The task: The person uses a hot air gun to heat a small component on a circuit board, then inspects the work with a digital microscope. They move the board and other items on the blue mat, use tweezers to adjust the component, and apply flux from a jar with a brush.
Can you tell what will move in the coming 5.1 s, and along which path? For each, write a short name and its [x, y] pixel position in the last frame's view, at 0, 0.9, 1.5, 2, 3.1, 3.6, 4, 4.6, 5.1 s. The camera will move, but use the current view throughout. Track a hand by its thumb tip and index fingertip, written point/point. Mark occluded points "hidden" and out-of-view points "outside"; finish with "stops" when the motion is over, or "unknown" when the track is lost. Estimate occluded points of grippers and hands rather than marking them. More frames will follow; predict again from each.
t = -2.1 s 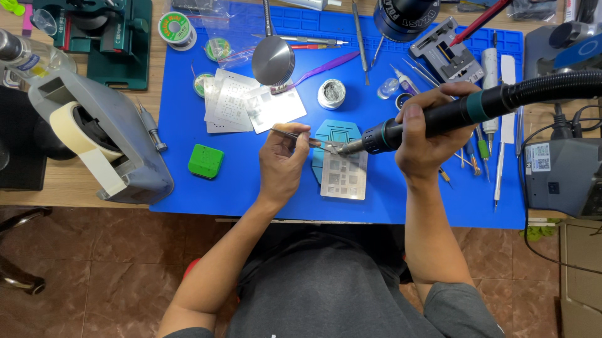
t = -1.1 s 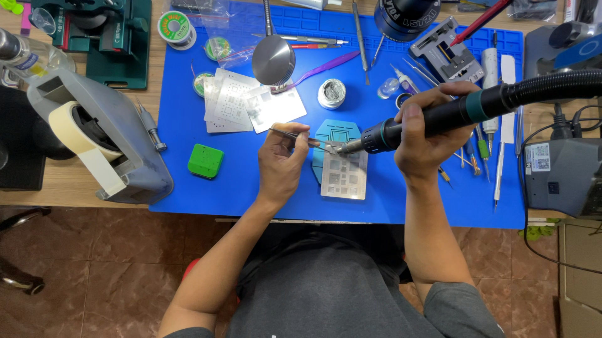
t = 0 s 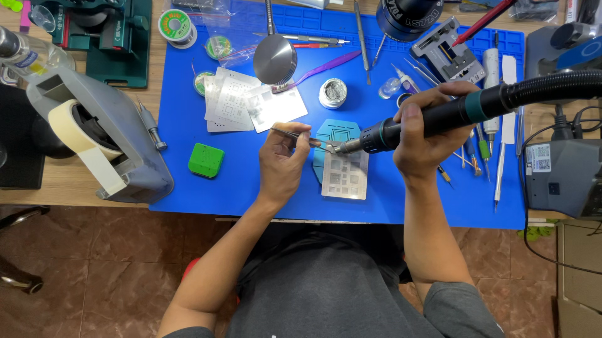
black hot air gun: [435, 118] [436, 117] [437, 117] [439, 117] [437, 120] [439, 126] [441, 125] [536, 148] [566, 156]
right hand: [409, 103]/[444, 86] [411, 102]/[446, 85] [411, 102]/[447, 84] [412, 103]/[448, 85] [409, 104]/[445, 88] [413, 109]/[448, 93] [412, 106]/[448, 90] [568, 120]/[583, 121] outside/[588, 146]

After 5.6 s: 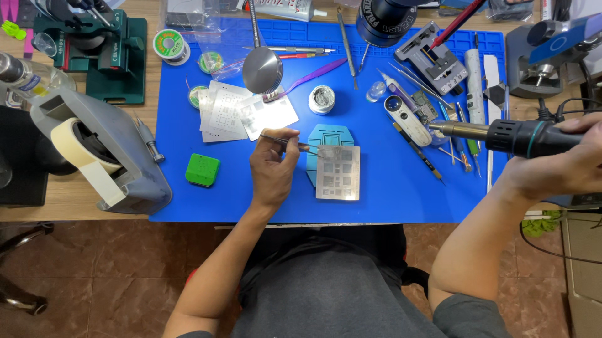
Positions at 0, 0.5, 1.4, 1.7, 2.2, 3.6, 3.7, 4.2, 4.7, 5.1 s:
black hot air gun: [546, 141] outside outside outside outside outside outside outside hidden hidden
metal tweezers: [292, 145] [278, 141] [270, 142] [269, 140] [350, 203] [411, 169] stops
white handheld magnifier: [407, 120] [407, 120] [407, 120] [407, 120] [407, 120] [383, 153] [370, 165] [354, 162] stops
left hand: [296, 138]/[297, 135] [283, 134]/[285, 129] [268, 137]/[269, 131] [267, 136]/[268, 130] [357, 209]/[368, 204] [295, 152]/[297, 132] [300, 155]/[304, 137] [316, 172]/[327, 156] [317, 171]/[328, 153] [319, 172]/[330, 151]
right hand: [600, 126]/[571, 141] outside outside outside [387, 186]/[354, 175] [377, 157]/[378, 146] [360, 171]/[364, 158] [346, 171]/[350, 148] stops

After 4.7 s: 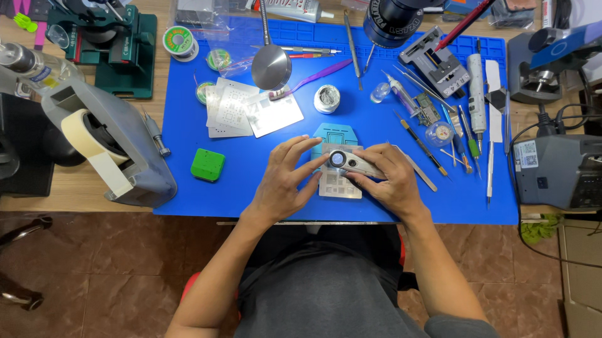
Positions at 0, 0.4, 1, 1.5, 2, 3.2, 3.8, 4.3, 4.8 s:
left hand: [319, 173]/[331, 154] [321, 173]/[333, 152] [311, 164]/[322, 150] [312, 165]/[323, 157] [311, 165]/[322, 155] [315, 166]/[328, 155] [315, 167]/[329, 157] [311, 166]/[326, 158] [309, 164]/[323, 157]

